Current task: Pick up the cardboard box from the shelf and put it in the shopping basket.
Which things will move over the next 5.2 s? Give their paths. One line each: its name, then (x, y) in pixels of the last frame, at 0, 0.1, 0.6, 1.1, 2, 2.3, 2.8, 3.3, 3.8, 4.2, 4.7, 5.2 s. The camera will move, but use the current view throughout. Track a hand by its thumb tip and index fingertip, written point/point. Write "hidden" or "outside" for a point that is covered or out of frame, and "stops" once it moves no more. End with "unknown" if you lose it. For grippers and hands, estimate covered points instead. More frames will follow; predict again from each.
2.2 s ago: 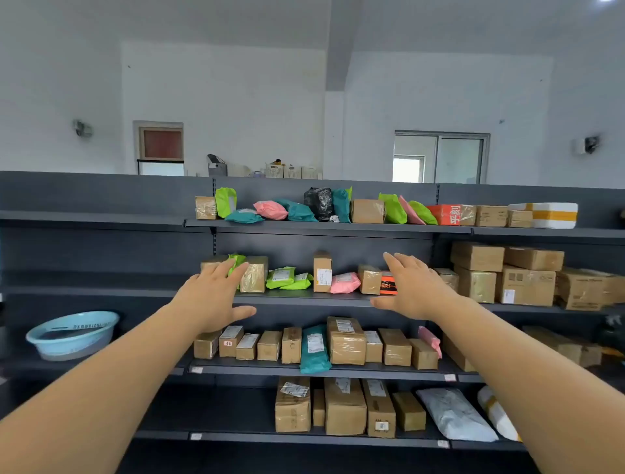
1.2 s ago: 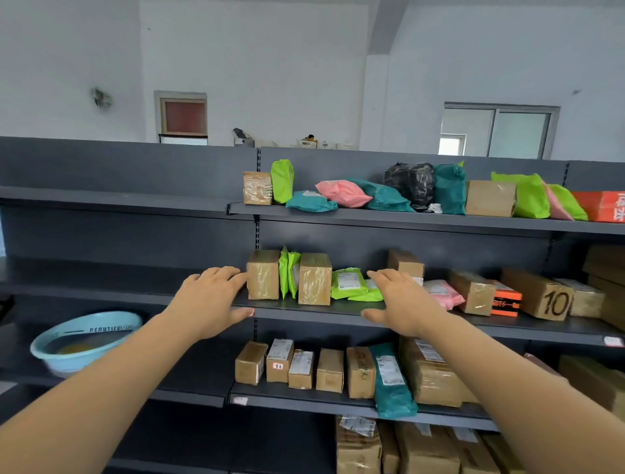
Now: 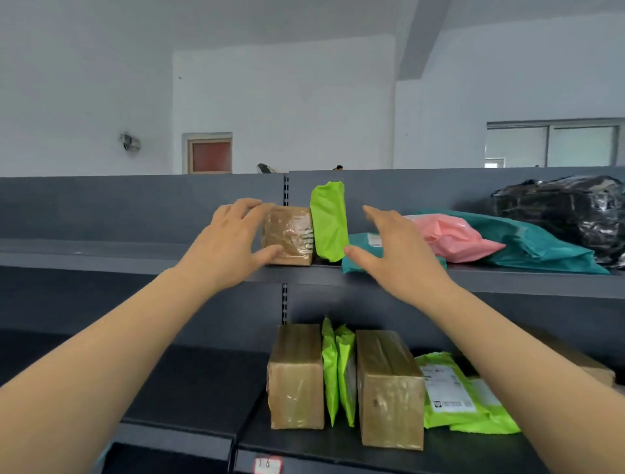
small cardboard box with white label and blue sticker: (288, 236) (288, 236) (292, 228) (272, 219) (292, 238) (280, 234) (295, 221) (288, 222) (216, 210) (210, 204) (300, 203) outside
plump lime green mailer bag: (329, 221) (329, 221) (330, 224) (349, 200) (352, 209) (342, 212) (351, 210) (344, 210) (289, 243) (278, 244) (292, 251) (324, 268)
left hand: (282, 243)/(273, 197) (286, 235)/(277, 191) (319, 238)/(293, 202) (266, 215)/(234, 196) (286, 268)/(294, 202) (305, 240)/(233, 214) (263, 263)/(288, 218) (261, 269)/(278, 221) (224, 248)/(180, 187) (217, 244)/(172, 182) (275, 253)/(282, 206) (624, 445)/outside
right hand: (345, 246)/(362, 205) (334, 233)/(357, 199) (337, 224)/(350, 218) (369, 200)/(370, 205) (378, 208)/(381, 214) (371, 210)/(374, 215) (382, 211)/(385, 216) (376, 214)/(379, 220) (319, 253)/(307, 246) (305, 247)/(300, 226) (328, 178)/(324, 194) outside

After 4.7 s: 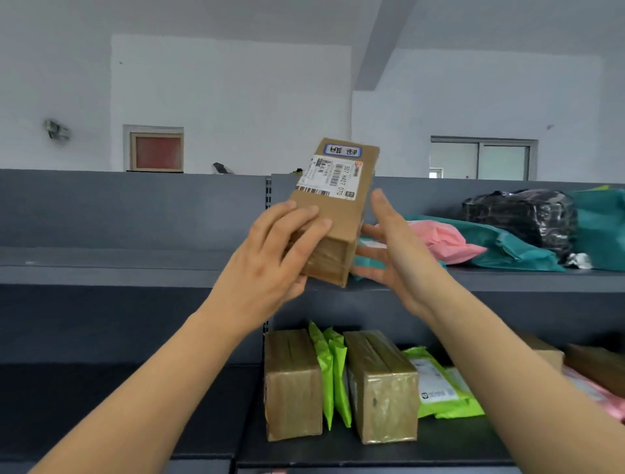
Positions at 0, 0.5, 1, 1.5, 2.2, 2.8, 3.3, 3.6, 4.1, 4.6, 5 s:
small cardboard box with white label and blue sticker: (330, 210) (608, 289) outside hidden hidden hidden hidden hidden hidden hidden hidden
left hand: (300, 262)/(320, 214) outside unknown
right hand: (369, 187)/(349, 202) outside unknown

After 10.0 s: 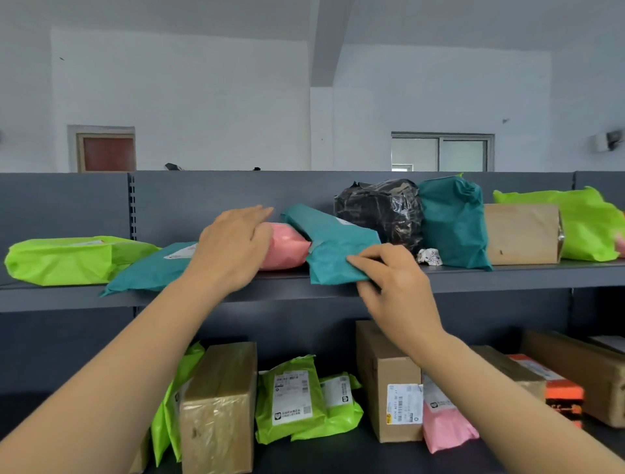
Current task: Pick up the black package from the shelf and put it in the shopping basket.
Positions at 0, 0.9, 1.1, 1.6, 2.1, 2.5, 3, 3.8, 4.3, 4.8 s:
black plastic package: (381, 213) (381, 213) (381, 213) (381, 213) (376, 220) (374, 221) (375, 172) (307, 205) (306, 211) (314, 205)
long teal mailer bag: (332, 244) (329, 230) (314, 213) (335, 241) (324, 231) (325, 233) (335, 267) stops
left hand: (264, 221)/(271, 209) (324, 290)/(317, 248) (324, 262)/(311, 246) (356, 266)/(323, 208) (297, 245)/(318, 235) (293, 248)/(318, 240) (330, 267)/(324, 221) (302, 190)/(226, 206) (292, 184)/(218, 215) (284, 225)/(195, 200)
right hand: (362, 276)/(354, 257) (347, 247)/(363, 229) (334, 248)/(351, 215) (347, 220)/(351, 228) (380, 213)/(394, 178) (377, 224)/(393, 196) (394, 192)/(425, 188) (384, 256)/(371, 258) (358, 232)/(395, 205) (366, 280)/(421, 225)

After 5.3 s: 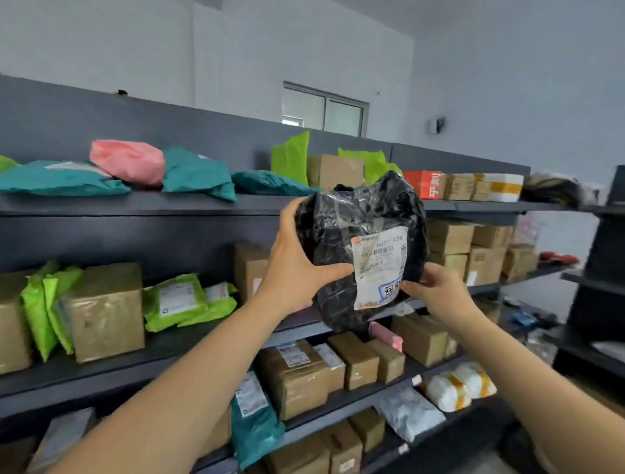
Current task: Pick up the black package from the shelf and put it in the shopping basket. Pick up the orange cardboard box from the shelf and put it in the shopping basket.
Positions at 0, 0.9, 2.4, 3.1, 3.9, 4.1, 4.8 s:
black plastic package: (362, 250) outside outside outside outside outside hidden
left hand: (355, 264)/(312, 197) outside outside outside outside outside outside
right hand: (398, 283)/(397, 277) outside outside outside outside outside outside

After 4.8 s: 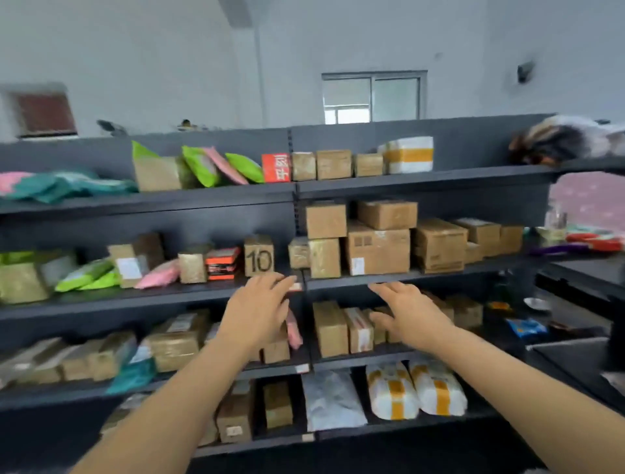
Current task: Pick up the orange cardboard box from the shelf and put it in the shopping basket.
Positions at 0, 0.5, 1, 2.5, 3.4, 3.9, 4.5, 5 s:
squarish teal mailer bag: (107, 187) (107, 187) (107, 187) (94, 185) (97, 189) stops
flat lime green mailer bag: (143, 153) (143, 153) (143, 153) (142, 168) (106, 185) (95, 163) (104, 174) (118, 178)
wide plain cardboard box: (164, 174) (164, 174) (164, 174) (164, 174) (164, 174) (164, 174) (159, 174) (149, 171)
left hand: (290, 297)/(297, 271) (88, 265)/(92, 241) (70, 227)/(70, 204) (77, 185)/(94, 183) (89, 188)/(76, 175) (72, 174)/(63, 161) (76, 173)/(71, 159) (84, 169)/(81, 165)
right hand: (367, 309)/(367, 277) (156, 250)/(165, 224) (128, 220)/(133, 198) (132, 157)/(136, 154) (92, 204)/(95, 208) (117, 172)/(119, 151) (123, 167)/(147, 154) (124, 161)/(142, 153)

